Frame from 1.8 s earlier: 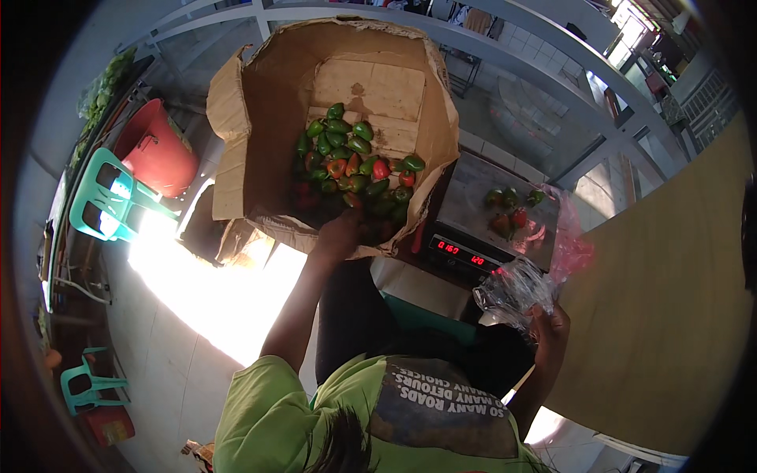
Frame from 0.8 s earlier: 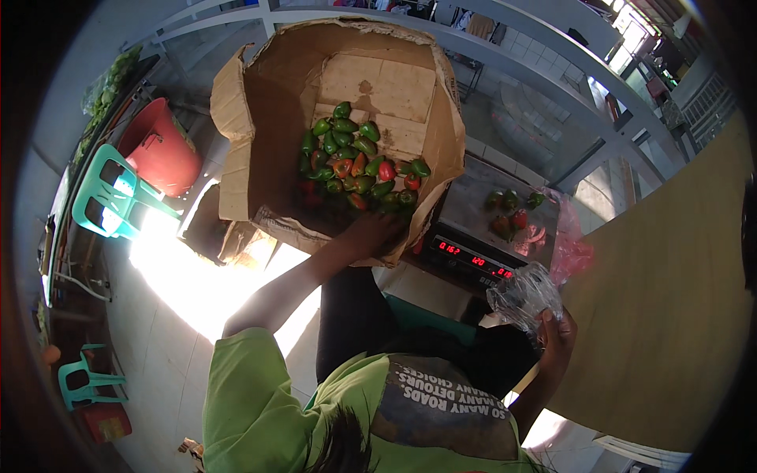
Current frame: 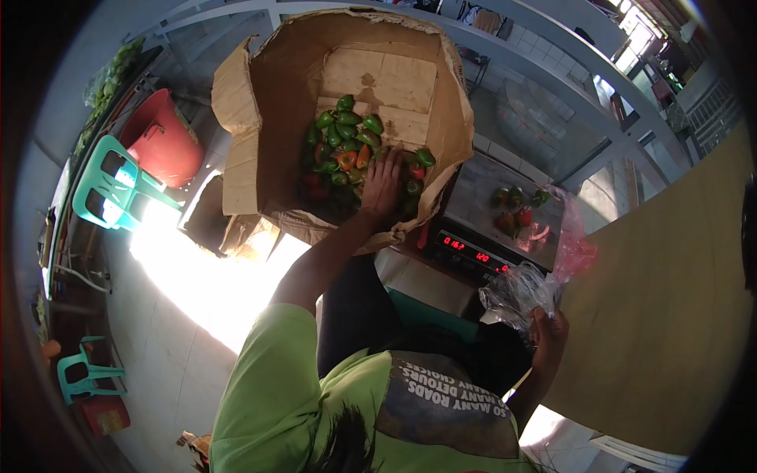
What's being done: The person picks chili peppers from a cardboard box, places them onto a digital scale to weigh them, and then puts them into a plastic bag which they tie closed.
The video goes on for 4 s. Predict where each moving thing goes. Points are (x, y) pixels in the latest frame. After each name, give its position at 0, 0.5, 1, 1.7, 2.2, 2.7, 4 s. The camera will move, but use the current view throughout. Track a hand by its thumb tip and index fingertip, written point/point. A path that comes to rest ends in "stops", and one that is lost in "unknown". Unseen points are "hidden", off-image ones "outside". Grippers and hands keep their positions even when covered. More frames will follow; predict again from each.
large cardboard box: (349, 129) (350, 128) (347, 126) (345, 120) (373, 116) stops
orange pepper: hidden hidden hidden hidden (413, 160) (441, 137) (488, 215)
left hand: (402, 181)/(398, 154) (412, 179)/(418, 151) (412, 169)/(405, 154) (417, 174)/(405, 158) (414, 175)/(419, 159) (447, 141)/(450, 140) (494, 243)/(489, 234)
right hand: (540, 309)/(532, 313) (540, 305)/(533, 312) (551, 310)/(546, 306) (545, 310)/(538, 313) (542, 309)/(534, 315) (552, 312)/(544, 318) (525, 319)/(529, 314)

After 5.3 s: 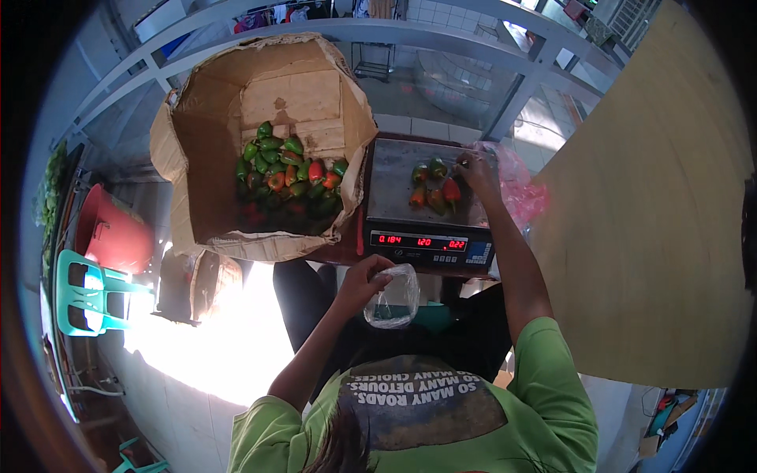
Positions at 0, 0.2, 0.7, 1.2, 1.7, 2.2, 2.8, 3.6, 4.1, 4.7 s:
clear plastic bag: (393, 296) (400, 298) (419, 289) (455, 275) (460, 277) (455, 275) (456, 273) (458, 277) (464, 276) (464, 274)
orange pepper: (418, 197) (418, 197) (418, 197) (419, 196) (427, 199) (427, 210) hidden hidden hidden hidden
small red pepper: hidden hidden hidden (252, 211) (252, 211) (252, 211) (252, 211) (258, 217) (261, 220) (248, 163)
left hand: (391, 278)/(390, 267) (399, 278)/(399, 268) (416, 269)/(417, 257) (423, 207)/(414, 190) (430, 204)/(421, 185) (428, 225)/(421, 199) (343, 199)/(340, 184) (282, 169)/(281, 170) (259, 208)/(253, 214) (245, 167)/(244, 183)
right hand: (454, 166)/(459, 158) (457, 168)/(461, 157) (430, 302)/(431, 283) (448, 297)/(457, 297) (455, 298)/(464, 298) (449, 294)/(463, 297) (453, 292)/(465, 295) stops

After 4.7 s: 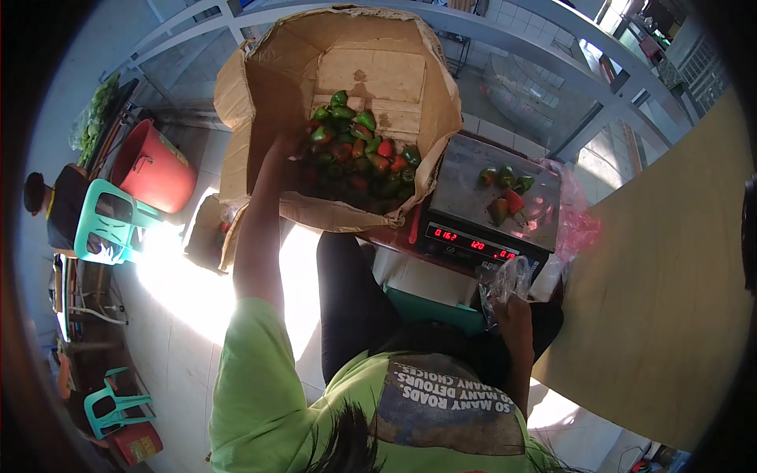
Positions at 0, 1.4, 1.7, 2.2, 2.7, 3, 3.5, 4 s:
bright green pepper: hidden hidden hidden hidden hidden hidden (358, 158) (322, 116)
left hand: (306, 131)/(301, 147) (382, 204)/(389, 193) (369, 165)/(365, 156) (343, 186)/(349, 162) (366, 188)/(370, 176) (367, 186)/(369, 175) (357, 148)/(358, 150) (331, 116)/(338, 120)

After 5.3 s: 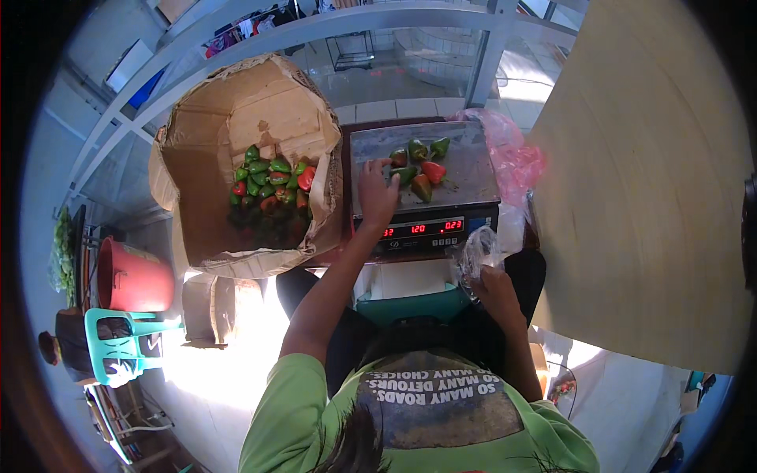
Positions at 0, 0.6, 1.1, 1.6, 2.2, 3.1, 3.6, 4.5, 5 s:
clear plastic bag: (478, 257) (482, 256) (495, 248) (496, 245) (495, 244) (491, 244) (489, 242) (498, 248) (501, 247)
dark green pepper: (418, 150) (419, 145) (299, 144) (288, 168) (344, 156) (317, 139) hidden hidden hidden
red and green pepper: hidden hidden hidden hidden hidden hidden (262, 168) (420, 147) (419, 153)
left hand: (398, 179)/(389, 166) (419, 154)/(423, 138) (313, 154)/(301, 131) (298, 175)/(286, 157) (355, 162)/(345, 142) (294, 170)/(283, 163) (276, 160)/(270, 162) (426, 150)/(413, 146) (416, 158)/(406, 143)
right hand: (473, 281)/(480, 278) (475, 281)/(487, 280) (483, 275)/(495, 275) (484, 273)/(497, 272) (486, 271)/(496, 267) (478, 267)/(495, 269) (476, 268)/(494, 269) (487, 271)/(502, 274) (488, 272)/(503, 274)

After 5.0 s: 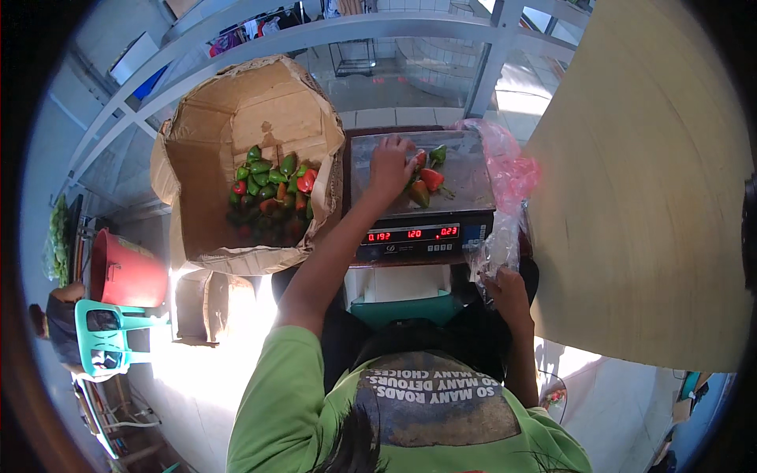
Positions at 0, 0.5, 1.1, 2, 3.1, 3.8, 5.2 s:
clear plastic bag: (496, 253) (495, 253) (494, 253) (432, 244) (396, 275) stops
left hand: (415, 165)/(406, 150) (426, 209)/(420, 183) (419, 211)/(413, 187) (348, 215)/(335, 198) (379, 265)/(373, 252) (376, 256)/(367, 248) (379, 249)/(380, 257)
right hand: (482, 277)/(496, 279) (485, 279)/(496, 277) (485, 279)/(496, 278) (432, 281)/(433, 273) (423, 178)/(427, 164) (413, 177)/(414, 163) (437, 198)/(437, 192)

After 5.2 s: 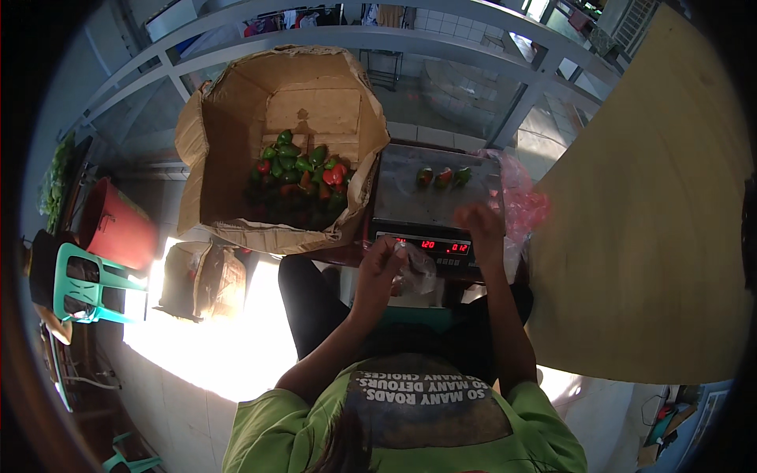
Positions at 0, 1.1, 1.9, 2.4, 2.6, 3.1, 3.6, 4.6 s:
clear plastic bag: (413, 271) (410, 277) (414, 277) (419, 265) (421, 263) (417, 270) (431, 272) (423, 281)
small green pepper: (461, 177) hidden hidden (479, 169) (477, 187) (440, 271) (444, 282) hidden
green-brown pepper: (425, 177) (434, 177) (440, 180) (465, 186) (460, 206) (431, 304) (429, 295) hidden
red and green pepper: (444, 179) hidden hidden (474, 181) (479, 206) (453, 298) (451, 294) hidden
left hand: (404, 249)/(403, 257) (400, 256)/(399, 264) (404, 255)/(403, 263) (408, 242)/(411, 246) (408, 240)/(411, 245) (415, 242)/(418, 248) (423, 266)/(423, 258) (420, 256)/(423, 255)
right hand: (460, 214)/(459, 209) (430, 187)/(440, 164) (438, 189)/(445, 165) (467, 168)/(473, 161) (486, 185)/(473, 183) (458, 270)/(435, 267) (453, 264)/(434, 264) (440, 279)/(435, 271)

